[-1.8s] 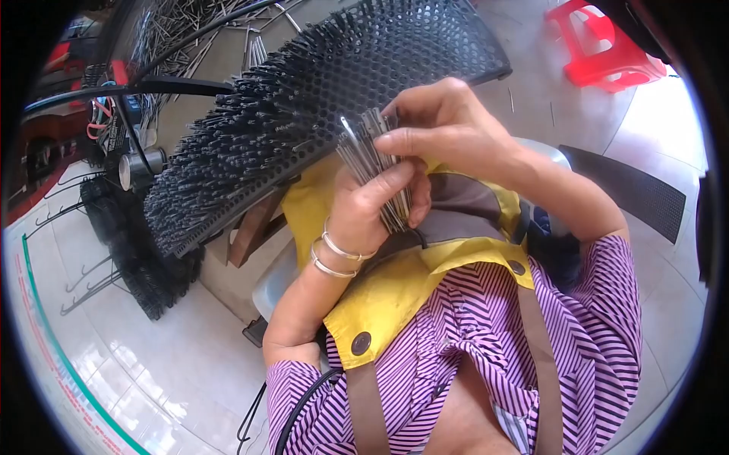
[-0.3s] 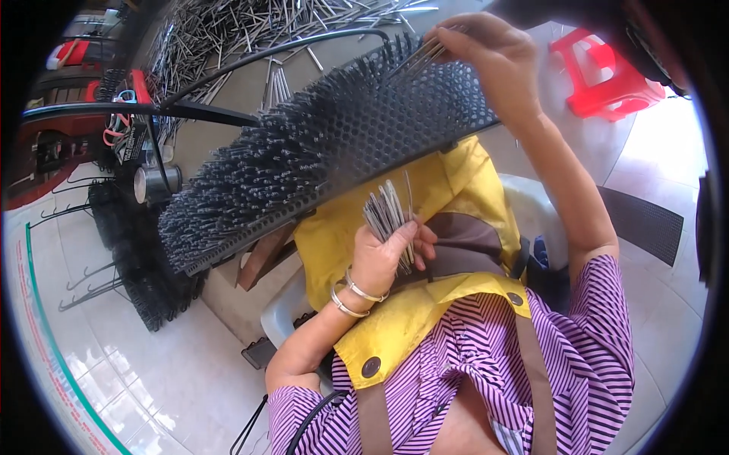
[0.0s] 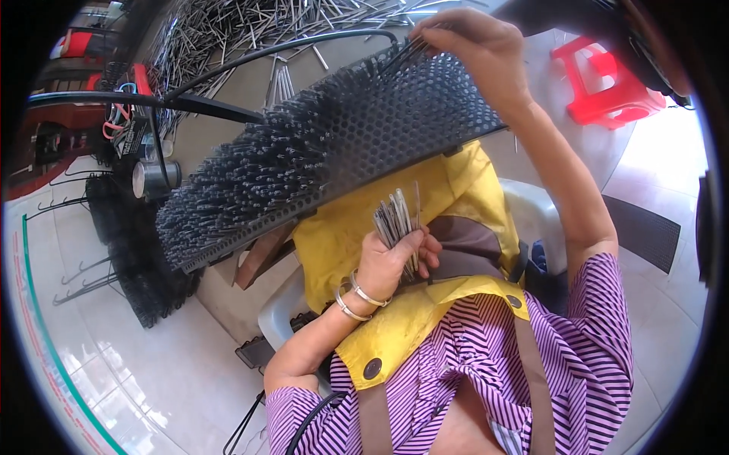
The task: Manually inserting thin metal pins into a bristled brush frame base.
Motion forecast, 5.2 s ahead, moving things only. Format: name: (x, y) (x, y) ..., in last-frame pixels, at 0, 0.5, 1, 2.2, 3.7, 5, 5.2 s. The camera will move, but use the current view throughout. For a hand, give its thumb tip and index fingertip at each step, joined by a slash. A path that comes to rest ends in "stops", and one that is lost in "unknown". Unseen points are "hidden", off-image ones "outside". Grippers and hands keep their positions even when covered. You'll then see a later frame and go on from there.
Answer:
bundle of thin metal pins: (399, 231) (398, 229) (396, 229) (399, 228) (398, 227) (391, 221) (384, 215)
left hand: (420, 233)/(427, 235) (416, 233)/(424, 231) (417, 232)/(423, 231) (429, 231)/(438, 225) (424, 222)/(433, 226) (414, 215)/(422, 216) (414, 208)/(429, 211)
right hand: (430, 31)/(429, 28) (401, 49)/(396, 42) (381, 53)/(380, 44) (421, 200)/(418, 197) (414, 34)/(413, 31) (386, 81)/(391, 77) (420, 177)/(417, 173)

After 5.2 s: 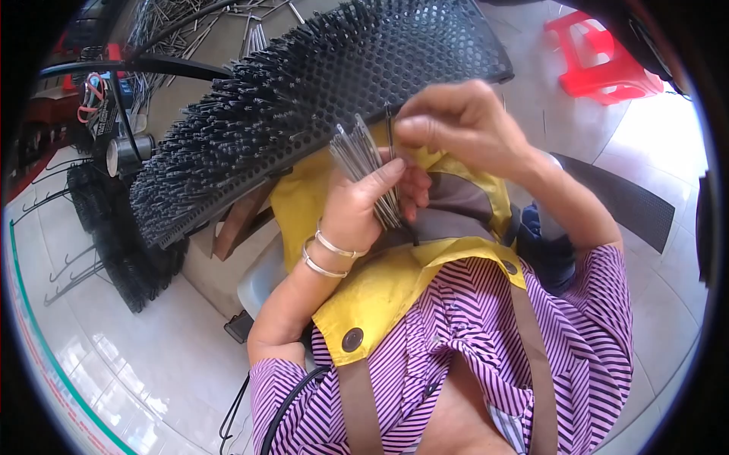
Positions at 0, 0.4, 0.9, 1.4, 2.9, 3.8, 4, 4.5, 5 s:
bundle of thin metal pins: (366, 168) (395, 180) (386, 176) hidden (379, 184) (379, 176) (400, 192) (400, 195) (383, 188)
small bunch of metal pins: hidden hidden (446, 130) outside hidden hidden hidden hidden hidden
small bunch of metal pins: hidden hidden hidden hidden hidden hidden hidden (435, 178) (481, 14)
left hand: (399, 161)/(415, 164) (427, 180)/(445, 170) (419, 162)/(429, 154) unknown
right hand: (404, 124)/(402, 122) (419, 144)/(415, 143) (449, 103)/(445, 97) outside outside (394, 128)/(428, 125) (399, 166)/(400, 168) (432, 165)/(429, 160) outside

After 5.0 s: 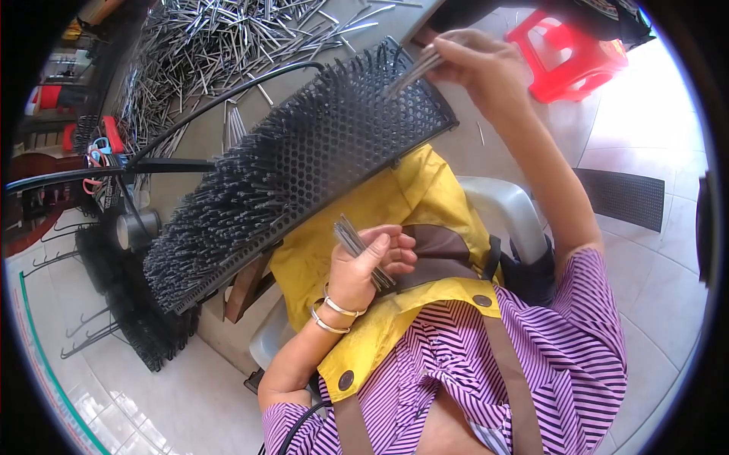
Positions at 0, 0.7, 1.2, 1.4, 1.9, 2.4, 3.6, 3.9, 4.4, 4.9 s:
bundle of thin metal pins: (360, 249) (361, 250) (361, 250) (361, 250) (358, 249) (367, 252) (360, 230) (360, 231) (365, 240) (364, 237)
small bunch of metal pins: (415, 71) (416, 49) (407, 51) (399, 55) hidden hidden hidden hidden hidden hidden
small bunch of metal pins: hidden hidden hidden hidden hidden hidden (395, 189) (404, 192) (405, 203) (433, 165)
left hand: (383, 236)/(397, 228) (385, 239)/(395, 229) (384, 238)/(395, 229) (384, 237)/(395, 229) (382, 237)/(393, 230) (393, 244)/(405, 234) (397, 221)/(403, 220) (401, 221)/(410, 219) (394, 225)/(409, 229) (387, 220)/(400, 220)
right hand: (452, 38)/(435, 36) (438, 35)/(437, 29) (429, 42)/(428, 34) (416, 51)/(415, 42) (376, 29)/(390, 29) (382, 45)/(398, 40) (399, 170)/(396, 171) (402, 176)/(403, 177) (405, 183)/(405, 182) (438, 140)/(436, 140)

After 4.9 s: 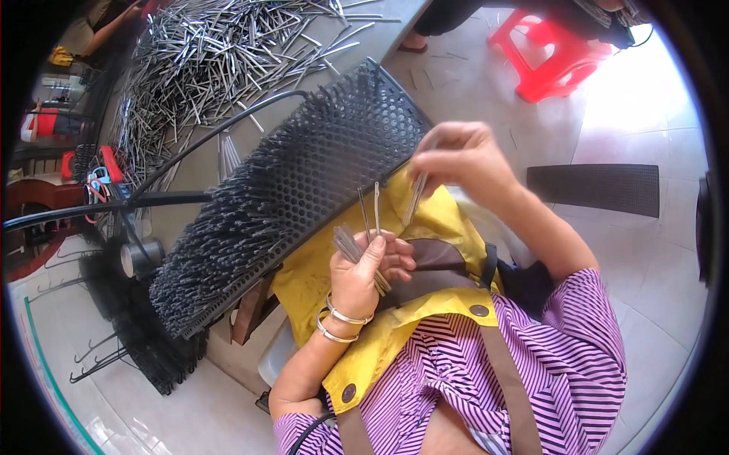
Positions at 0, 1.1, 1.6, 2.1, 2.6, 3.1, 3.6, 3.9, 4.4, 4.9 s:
bundle of thin metal pins: (359, 256) (372, 263) (373, 264) (368, 256) (359, 239) (361, 241) (358, 254) (360, 257) (358, 255) (350, 244)
small bunch of metal pins: (420, 182) (414, 77) (386, 81) hidden hidden hidden hidden hidden hidden hidden
thin metal pin: hidden hidden hidden hidden hidden (401, 195) (388, 49) (382, 53) hidden hidden
left hand: (380, 239)/(393, 237) (391, 255)/(399, 243) (392, 256)/(400, 245) (389, 247)/(396, 237) (381, 226)/(389, 212) (382, 229)/(397, 219) (370, 239)/(388, 235) (376, 241)/(392, 238) (374, 238)/(390, 232) (366, 225)/(387, 218)
right hand: (423, 157)/(421, 157) (446, 62)/(441, 53) (390, 76)/(393, 68) (383, 68)/(382, 56) (385, 90)/(388, 76) (413, 141)/(406, 139) (411, 16)/(407, 10) (401, 25)/(396, 19) (381, 44)/(370, 36) (383, 178)/(380, 181)

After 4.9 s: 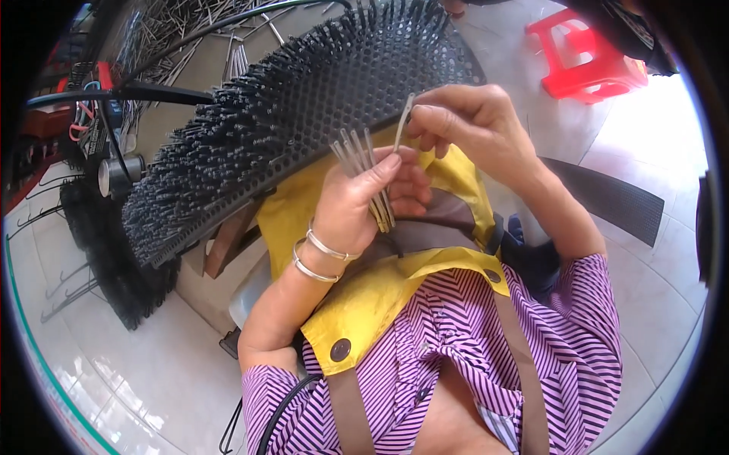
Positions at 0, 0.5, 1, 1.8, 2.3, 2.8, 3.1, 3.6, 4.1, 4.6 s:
bundle of thin metal pins: (364, 175) (379, 188) (366, 191) (358, 202) (359, 203) hidden hidden hidden (369, 186) (394, 192)
small bunch of metal pins: hidden hidden (410, 173) (444, 3) (434, 5) (424, 6) hidden hidden hidden hidden
left hand: (389, 156)/(411, 155) (402, 174)/(427, 183) (393, 170)/(421, 167) (378, 183)/(400, 177) (378, 183)/(400, 177) unknown
right hand: (424, 106)/(415, 112) (393, 156)/(382, 156) (414, 142)/(408, 144) outside outside (448, 5)/outside (438, 1)/outside outside (400, 98)/(408, 95) (396, 157)/(391, 158)

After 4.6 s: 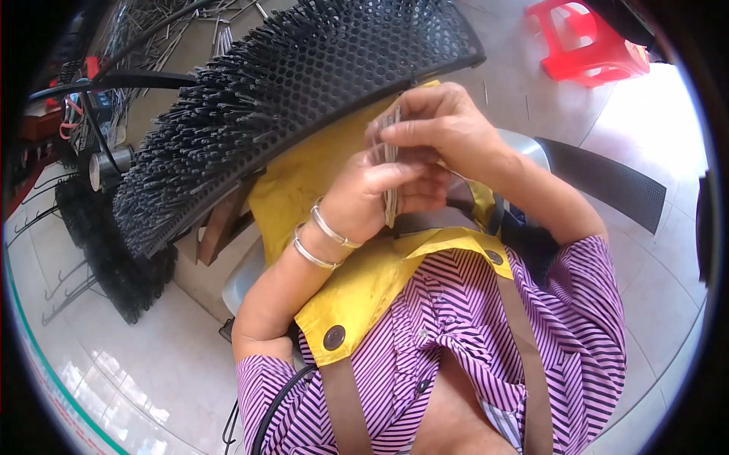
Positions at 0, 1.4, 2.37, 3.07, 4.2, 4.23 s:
bundle of thin metal pins: (388, 168) (362, 182) (361, 182) (366, 183) (375, 138) (376, 139)
left hand: (414, 162)/(437, 161) (371, 150)/(412, 153) (371, 151)/(410, 156) (376, 152)/(415, 156) (371, 90)/(427, 86) (370, 90)/(427, 87)
right hand: (390, 131)/(385, 133) outside outside outside (432, 189)/(413, 157) (434, 176)/(416, 146)

